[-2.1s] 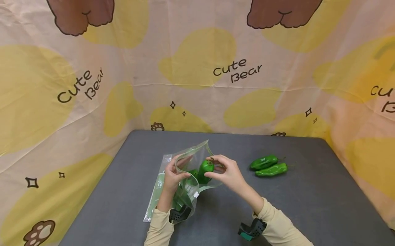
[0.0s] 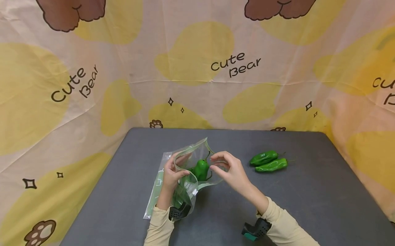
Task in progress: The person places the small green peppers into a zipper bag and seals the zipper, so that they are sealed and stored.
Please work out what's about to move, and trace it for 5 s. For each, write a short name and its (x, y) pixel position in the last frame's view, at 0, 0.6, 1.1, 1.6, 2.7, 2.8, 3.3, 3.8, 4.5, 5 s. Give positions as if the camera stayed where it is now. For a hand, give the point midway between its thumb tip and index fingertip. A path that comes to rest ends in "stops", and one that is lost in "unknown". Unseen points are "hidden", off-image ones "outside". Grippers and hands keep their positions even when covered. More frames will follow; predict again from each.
right hand: (209, 164) (237, 155) (266, 147) (275, 152) (280, 152) (279, 153) (278, 159) (280, 162) (281, 166) (280, 168)

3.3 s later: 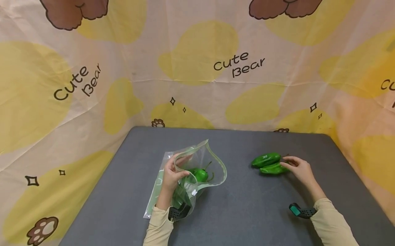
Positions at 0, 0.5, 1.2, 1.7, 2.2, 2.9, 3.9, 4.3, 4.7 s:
light green pepper: (275, 169) (275, 170) (275, 167) (275, 167) (273, 164) (269, 161) (255, 160) (250, 159) (237, 162)
right hand: (280, 161) (283, 164) (283, 168) (283, 170) (282, 170) (279, 166) (271, 159) (267, 157) (255, 160)

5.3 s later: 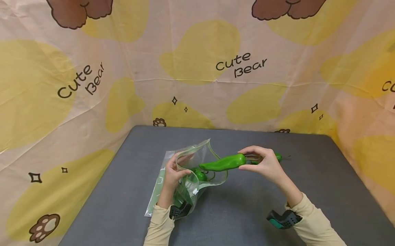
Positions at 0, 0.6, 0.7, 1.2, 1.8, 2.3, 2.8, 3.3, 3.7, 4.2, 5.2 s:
light green pepper: (225, 163) (211, 167) (209, 167) (205, 169) (202, 168) (202, 169) (200, 172) (199, 171) (200, 171) (197, 172) (190, 177)
right hand: (238, 162) (224, 164) (222, 164) (214, 166) (209, 163) (207, 165) (203, 165) (206, 164) (211, 163) (205, 164) (272, 146)

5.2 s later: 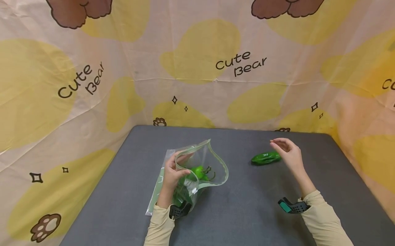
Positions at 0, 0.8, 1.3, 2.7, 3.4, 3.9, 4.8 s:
right hand: (272, 145) (281, 153) (280, 153) (275, 156) (281, 150) stops

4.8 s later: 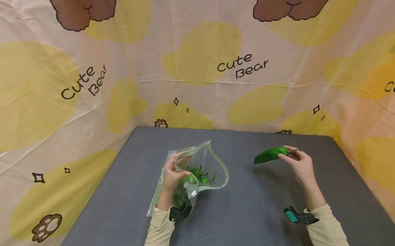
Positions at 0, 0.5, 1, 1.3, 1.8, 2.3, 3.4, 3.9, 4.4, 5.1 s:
dark green pepper: (272, 154) (268, 151) (264, 151) (260, 153) (250, 154) (238, 159) (214, 163) (209, 165) (206, 164) (204, 164)
right hand: (281, 152) (283, 151) (277, 151) (274, 154) (264, 155) (253, 161) (227, 163) (221, 163) (216, 163) (211, 164)

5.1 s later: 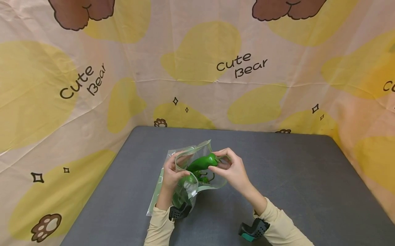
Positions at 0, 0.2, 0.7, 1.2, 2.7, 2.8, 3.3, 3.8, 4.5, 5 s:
clear zipper bag with green print: (188, 178) (189, 178) (188, 178) (188, 179) (188, 181) (188, 181) (192, 183) (194, 184) (197, 185) (198, 186)
dark green pepper: (203, 163) (202, 164) (199, 165) (196, 169) (206, 171) (206, 171) (206, 171) hidden hidden hidden
left hand: (186, 163) (186, 163) (185, 163) (186, 163) (198, 165) (200, 165) (212, 165) (222, 168) (234, 177) (233, 188)
right hand: (210, 163) (208, 164) (202, 166) (200, 165) (229, 175) (230, 179) (237, 189) (242, 190) (247, 192) (249, 192)

